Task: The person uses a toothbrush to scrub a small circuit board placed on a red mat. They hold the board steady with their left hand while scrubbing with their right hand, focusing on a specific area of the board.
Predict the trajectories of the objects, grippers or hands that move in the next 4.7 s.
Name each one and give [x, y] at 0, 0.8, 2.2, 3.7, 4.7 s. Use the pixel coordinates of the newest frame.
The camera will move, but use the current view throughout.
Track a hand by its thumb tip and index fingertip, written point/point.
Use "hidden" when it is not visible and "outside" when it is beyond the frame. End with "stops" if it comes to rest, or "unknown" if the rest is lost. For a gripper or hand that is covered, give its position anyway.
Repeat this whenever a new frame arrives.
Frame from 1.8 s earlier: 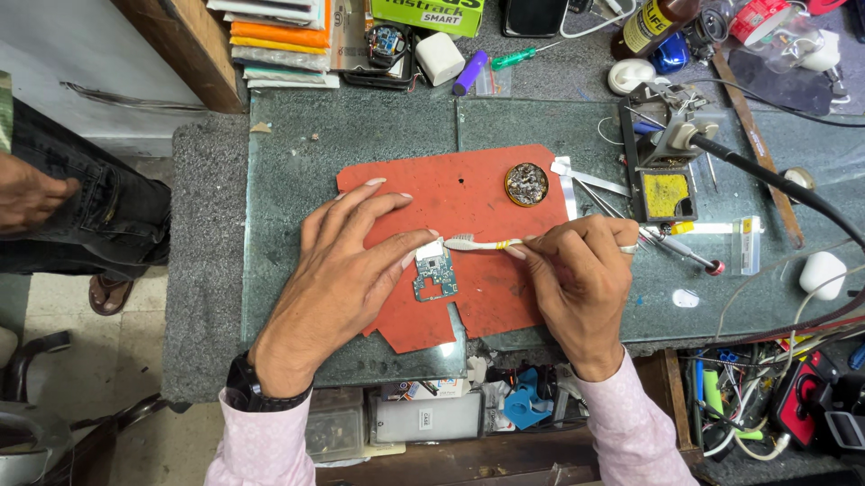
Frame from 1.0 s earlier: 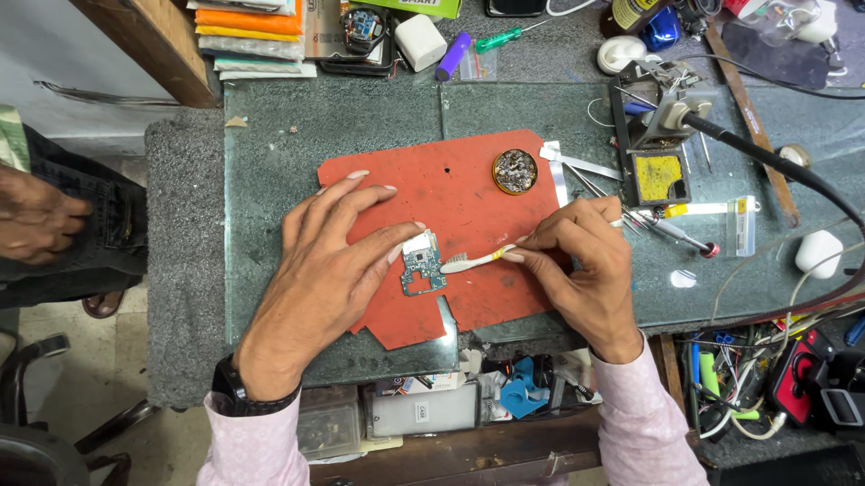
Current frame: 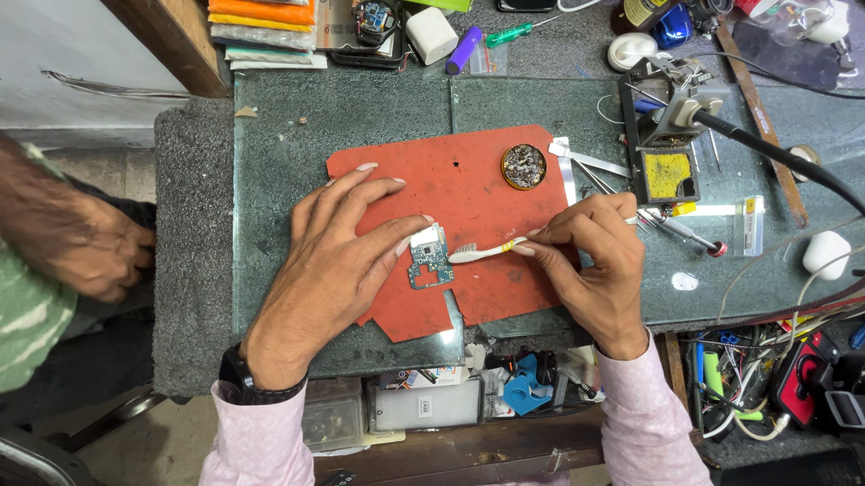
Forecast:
white and yellow toothbrush: [507, 247] [512, 236] [517, 236] [480, 250] [482, 249]
left hand: [401, 257]/[425, 225] [402, 258]/[426, 228] [222, 221]/[97, 231] [404, 259]/[407, 235] [403, 261]/[408, 236]
right hand: [519, 246]/[539, 242] [516, 243]/[535, 232] [523, 243]/[536, 233] [495, 255]/[498, 249] [497, 251]/[505, 250]

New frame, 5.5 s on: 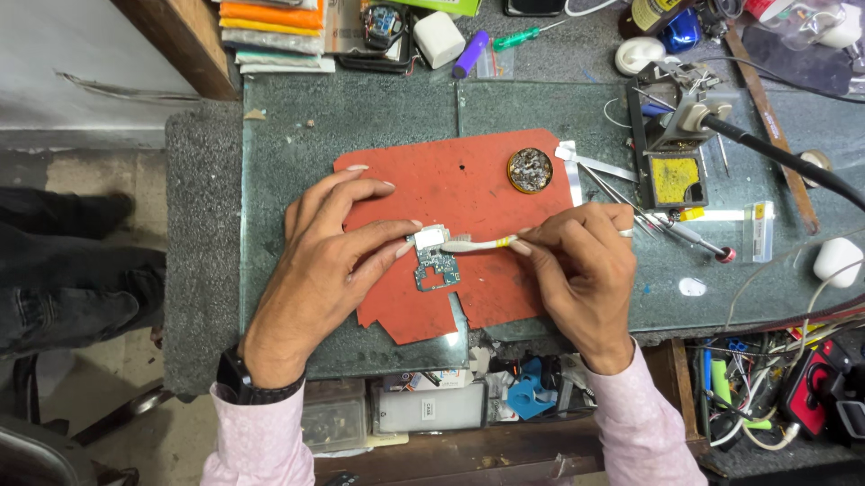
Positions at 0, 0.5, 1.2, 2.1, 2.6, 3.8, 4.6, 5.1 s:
white and yellow toothbrush: [504, 242] [483, 246] [488, 244] [476, 257] [484, 248] [476, 261] [484, 251] [478, 259]
right hand: [520, 242]/[530, 244] [499, 251]/[505, 245] [496, 249]/[504, 247] [487, 259]/[497, 255] [499, 250]/[506, 245] [500, 251]/[504, 247] [499, 249]/[505, 246] [496, 256]/[501, 250]

